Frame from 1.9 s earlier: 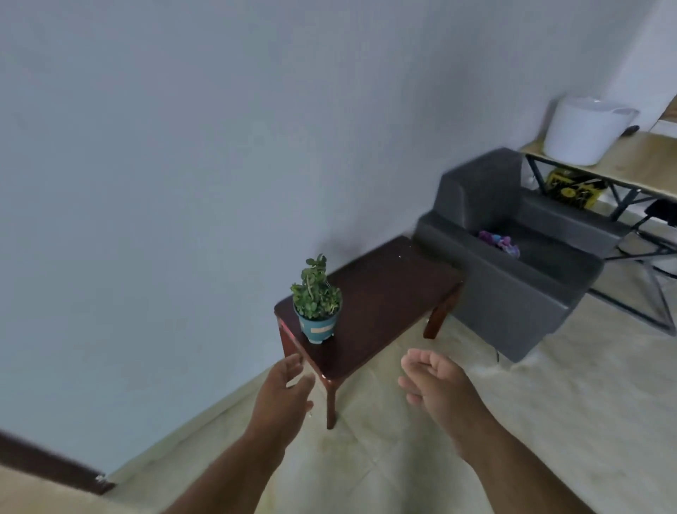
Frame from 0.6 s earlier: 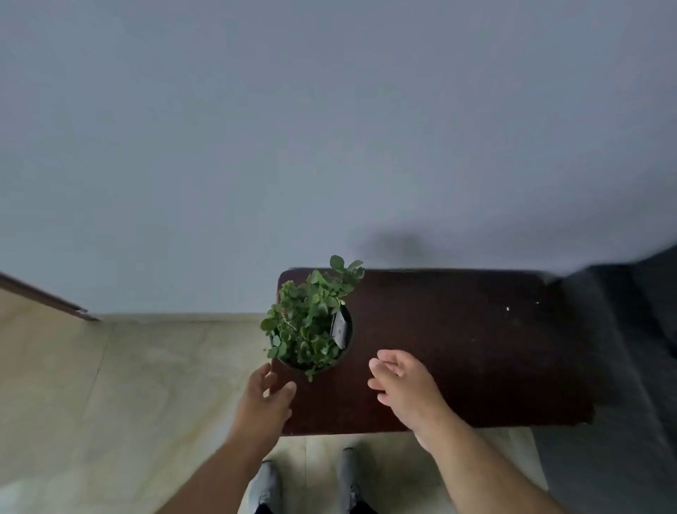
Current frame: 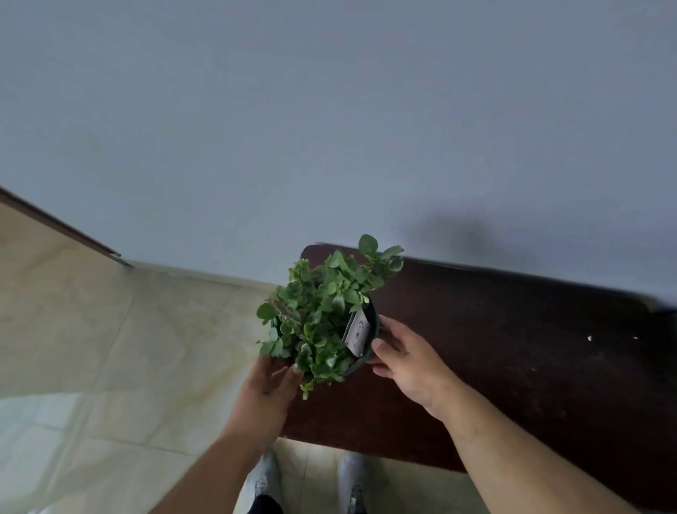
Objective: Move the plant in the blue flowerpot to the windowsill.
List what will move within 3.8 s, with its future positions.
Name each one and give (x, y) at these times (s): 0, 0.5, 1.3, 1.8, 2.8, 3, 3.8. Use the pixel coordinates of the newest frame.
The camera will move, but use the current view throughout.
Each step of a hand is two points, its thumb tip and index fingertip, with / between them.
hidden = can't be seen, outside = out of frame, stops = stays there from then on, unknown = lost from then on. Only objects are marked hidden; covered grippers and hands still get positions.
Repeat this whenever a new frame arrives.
leafy plant in blue pot: (328, 326) (308, 325) hidden hidden hidden hidden outside
left hand: (297, 366)/(295, 355) (271, 381)/(270, 362) unknown
right hand: (377, 344)/(370, 318) (362, 341)/(346, 314) unknown

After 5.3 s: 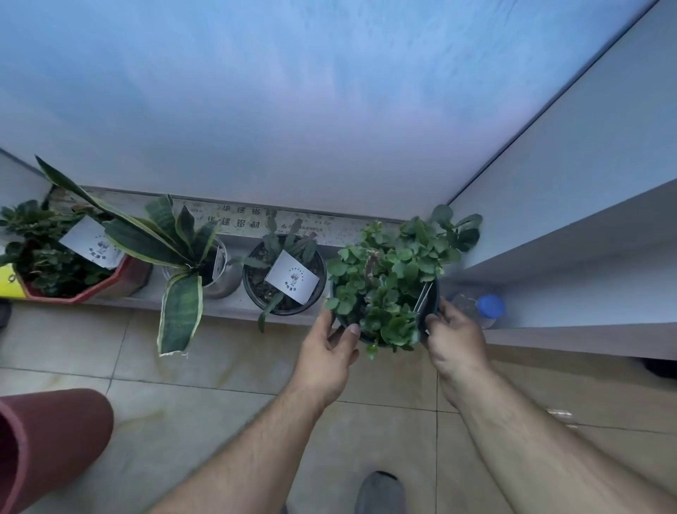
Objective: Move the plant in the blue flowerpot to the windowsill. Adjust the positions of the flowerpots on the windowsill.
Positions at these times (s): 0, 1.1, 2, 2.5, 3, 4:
leafy plant in blue pot: (385, 294) (371, 286) stops
plant in red octagonal pot: (72, 258) (72, 258) (72, 258) (72, 258) (81, 260) (86, 256)
white plant label card: (94, 243) (94, 243) (94, 243) (94, 243) (96, 249) (94, 269)
left hand: (356, 325)/(344, 304) (57, 446)/(43, 402) outside outside (25, 285)/(13, 274) (42, 283)/(36, 274)
right hand: (424, 319)/(416, 295) (235, 366)/(228, 357) (68, 344)/(80, 331) (98, 275)/(124, 262) (102, 288)/(102, 288) (113, 274)/(112, 280)

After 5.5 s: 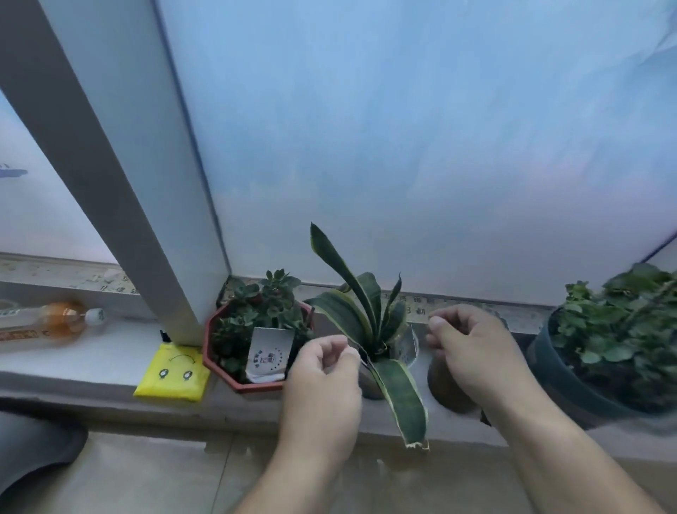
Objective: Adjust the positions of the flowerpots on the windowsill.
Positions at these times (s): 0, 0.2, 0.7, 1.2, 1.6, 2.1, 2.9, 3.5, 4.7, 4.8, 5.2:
succulent in small brown pot: (450, 384) (450, 384) (450, 384) (450, 384) (450, 384) (450, 384) (450, 384) (450, 384) (520, 368) stops
left hand: (347, 345)/(349, 337) (364, 359)/(350, 355) (360, 345)/(376, 348) (335, 362)/(363, 364) (364, 365)/(361, 352) (370, 388)/(382, 373) (555, 400)/(544, 365) (467, 373)/(462, 350) (477, 371)/(445, 348) (483, 375)/(447, 347) (474, 375)/(441, 347)
right hand: (428, 319)/(420, 323) (430, 328)/(418, 325) (425, 328)/(431, 350) (422, 316)/(402, 355) (428, 314)/(398, 347) (427, 327)/(403, 363) outside/(632, 413) (586, 395)/(572, 400) (549, 370)/(540, 376) (547, 368)/(538, 374) (546, 371)/(529, 372)

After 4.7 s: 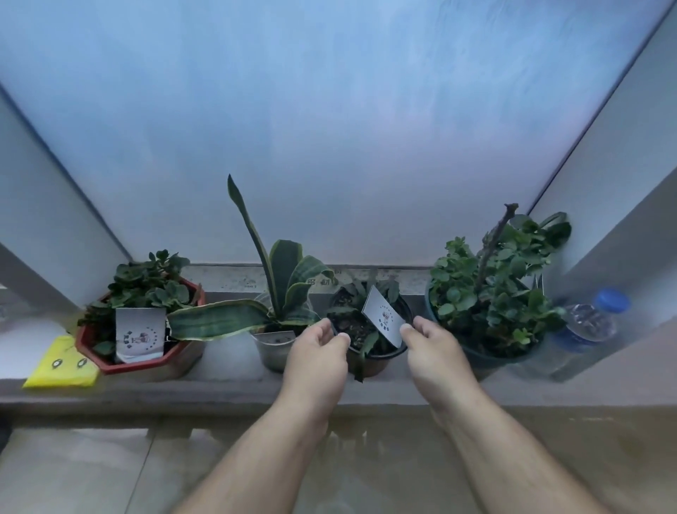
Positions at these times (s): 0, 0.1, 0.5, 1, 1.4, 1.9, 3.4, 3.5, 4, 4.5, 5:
leafy plant in blue pot: (490, 307) (490, 307) (490, 307) (490, 307) (490, 307) (490, 307) (490, 307) (490, 307) (482, 319) (484, 323) (483, 314)
left hand: (344, 333)/(326, 315) (350, 336)/(328, 314) (343, 338)/(323, 315) (342, 334)/(326, 313) (353, 352)/(359, 335) (354, 362)/(355, 339) (436, 363)/(424, 320) (445, 361)/(433, 316) (455, 365)/(442, 315) (457, 363)/(460, 319) (462, 367)/(461, 317)
right hand: (409, 326)/(411, 333) (408, 324)/(409, 332) (408, 327)/(403, 330) (406, 327)/(397, 336) (402, 325)/(402, 348) (405, 339)/(398, 337) (607, 313)/(589, 331) (570, 325)/(557, 333) (544, 339)/(541, 341) (549, 334)/(541, 339) (541, 335)/(532, 341)

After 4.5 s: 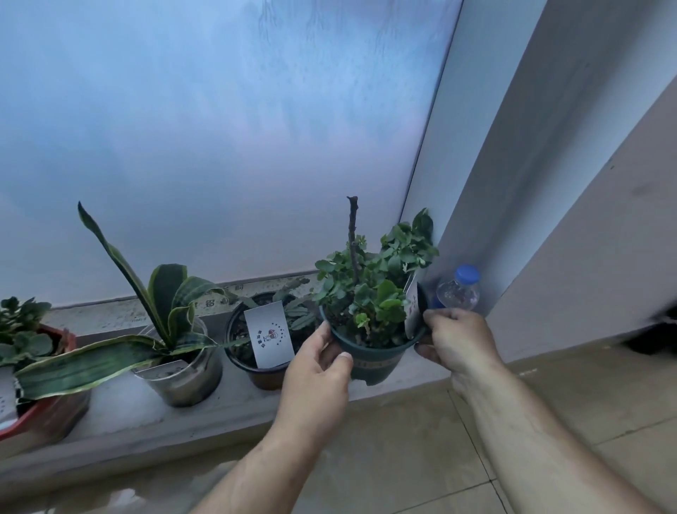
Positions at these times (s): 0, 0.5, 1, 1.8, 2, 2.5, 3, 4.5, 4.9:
leafy plant in blue pot: (372, 313) (371, 305) (370, 304) (368, 305) (367, 304) (381, 301) stops
plant in red octagonal pot: (29, 379) (29, 379) (29, 379) (29, 379) (29, 379) (29, 379) (29, 379) (30, 371) (39, 370)
white plant label card: (6, 397) (6, 397) (6, 397) (6, 397) (6, 397) (6, 397) (6, 397) (14, 392) (19, 391)
left hand: (344, 356)/(342, 314) (350, 359)/(345, 312) (347, 362)/(340, 315) (341, 359)/(333, 318) (346, 358)/(330, 318) (313, 335)/(316, 304) (93, 348)/(97, 319) outside outside
right hand: (427, 312)/(420, 317) (421, 314)/(414, 321) (418, 318)/(411, 322) (415, 321)/(412, 326) (413, 323)/(411, 329) (419, 296)/(417, 305) (209, 331)/(206, 331) (22, 415)/(9, 423) (18, 423)/(4, 433)

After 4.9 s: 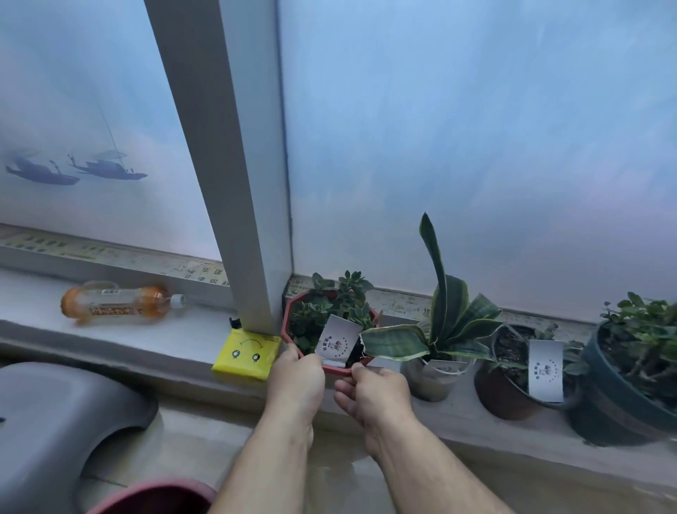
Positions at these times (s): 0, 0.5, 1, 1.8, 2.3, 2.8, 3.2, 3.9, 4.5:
left hand: (319, 359)/(324, 339) (319, 349)/(318, 316) (321, 356)/(317, 321) (319, 362)/(326, 332) (320, 358)/(318, 324) (320, 355)/(319, 319) (317, 353)/(319, 317) (411, 336)/(413, 313) (442, 383)/(431, 341)
right hand: (356, 367)/(349, 371) (367, 325)/(357, 322) (344, 312)/(339, 315) (327, 315)/(326, 313) (339, 313)/(338, 314) (342, 310)/(340, 315) (342, 311)/(343, 307) (543, 361)/(538, 356) (473, 362)/(465, 363)

